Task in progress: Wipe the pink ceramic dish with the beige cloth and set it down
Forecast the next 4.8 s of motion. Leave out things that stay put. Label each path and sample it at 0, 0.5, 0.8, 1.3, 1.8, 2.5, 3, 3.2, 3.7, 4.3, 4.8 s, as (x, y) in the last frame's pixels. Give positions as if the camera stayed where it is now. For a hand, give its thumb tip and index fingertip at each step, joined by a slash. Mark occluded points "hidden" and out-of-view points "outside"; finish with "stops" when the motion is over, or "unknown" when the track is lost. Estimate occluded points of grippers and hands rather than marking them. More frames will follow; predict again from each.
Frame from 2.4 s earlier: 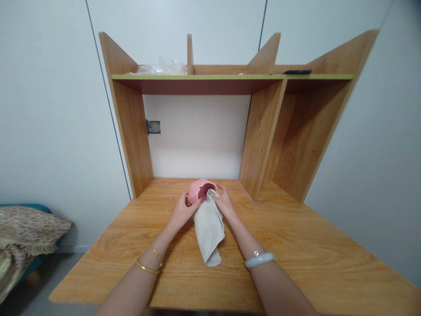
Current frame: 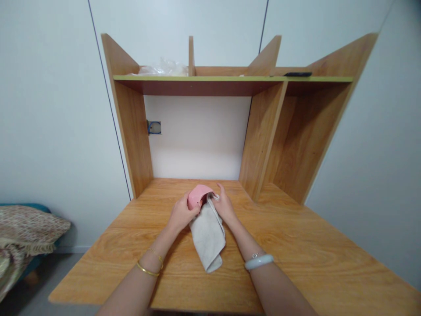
right hand: (210, 197)/(216, 184) (212, 194)/(216, 187) (208, 198)/(212, 192) (208, 198)/(216, 187) (209, 197)/(215, 186) (208, 198)/(214, 190) (210, 200)/(217, 186) (210, 199)/(214, 186) (211, 196)/(215, 187) (210, 196)/(216, 188) (210, 197)/(219, 184)

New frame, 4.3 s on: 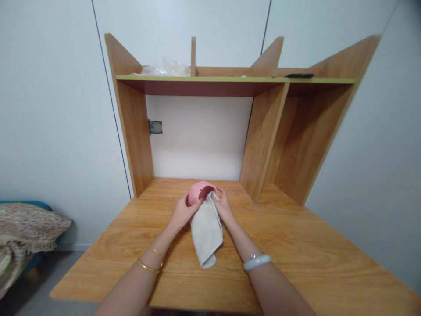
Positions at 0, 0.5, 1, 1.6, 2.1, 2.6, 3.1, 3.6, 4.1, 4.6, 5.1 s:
pink ceramic dish: (201, 192) (200, 195) (197, 198) (189, 193) (197, 192) (197, 189) (197, 187) (208, 190) (245, 200) (262, 208) (264, 209)
beige cloth: (207, 232) (208, 233) (209, 235) (210, 229) (209, 221) stops
left hand: (203, 201)/(198, 196) (202, 205)/(196, 196) (197, 202)/(194, 200) (181, 190)/(185, 198) (189, 191)/(189, 201) (189, 191)/(190, 195) (189, 191)/(189, 190) (193, 193)/(197, 197) (188, 189)/(201, 203) (183, 186)/(196, 198) (184, 187)/(195, 198)
right hand: (210, 196)/(216, 188) (211, 197)/(220, 184) (210, 197)/(219, 183) (217, 197)/(218, 195) (223, 193)/(226, 188) (212, 187)/(210, 183) (208, 187)/(205, 188) (218, 187)/(217, 194) (255, 199)/(254, 198) (270, 206)/(269, 205) (274, 206)/(270, 214)

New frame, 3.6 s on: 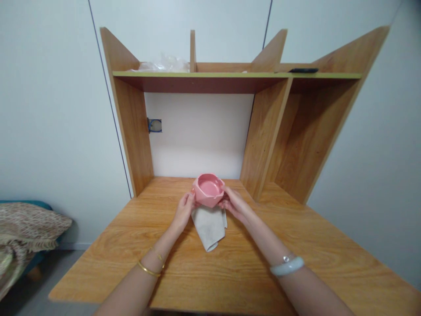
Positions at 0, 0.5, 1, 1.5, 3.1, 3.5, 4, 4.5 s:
pink ceramic dish: (209, 190) (246, 199) (263, 207) stops
beige cloth: (210, 226) (210, 226) (210, 226) (210, 226) (210, 226) (211, 211) (214, 205) (214, 186)
left hand: (193, 192)/(197, 197) (188, 189)/(201, 202) (183, 186)/(196, 198) (183, 187)/(195, 197) (220, 234)/(211, 225) (219, 251)/(213, 237) (198, 215)/(202, 206) (186, 195)/(184, 198)
right hand: (219, 187)/(217, 194) (256, 198)/(255, 197) (271, 205)/(270, 204) (275, 205)/(271, 213) (225, 221)/(232, 226) (221, 221)/(230, 225) (226, 188)/(229, 193) (223, 160)/(227, 160)

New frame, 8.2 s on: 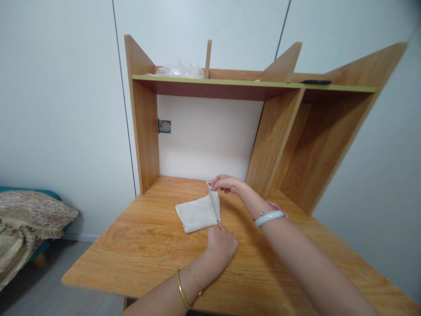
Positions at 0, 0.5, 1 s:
beige cloth: (199, 212) (193, 219) (193, 219)
right hand: (214, 193)/(212, 190) (188, 216)/(183, 216) (193, 212)/(193, 214)

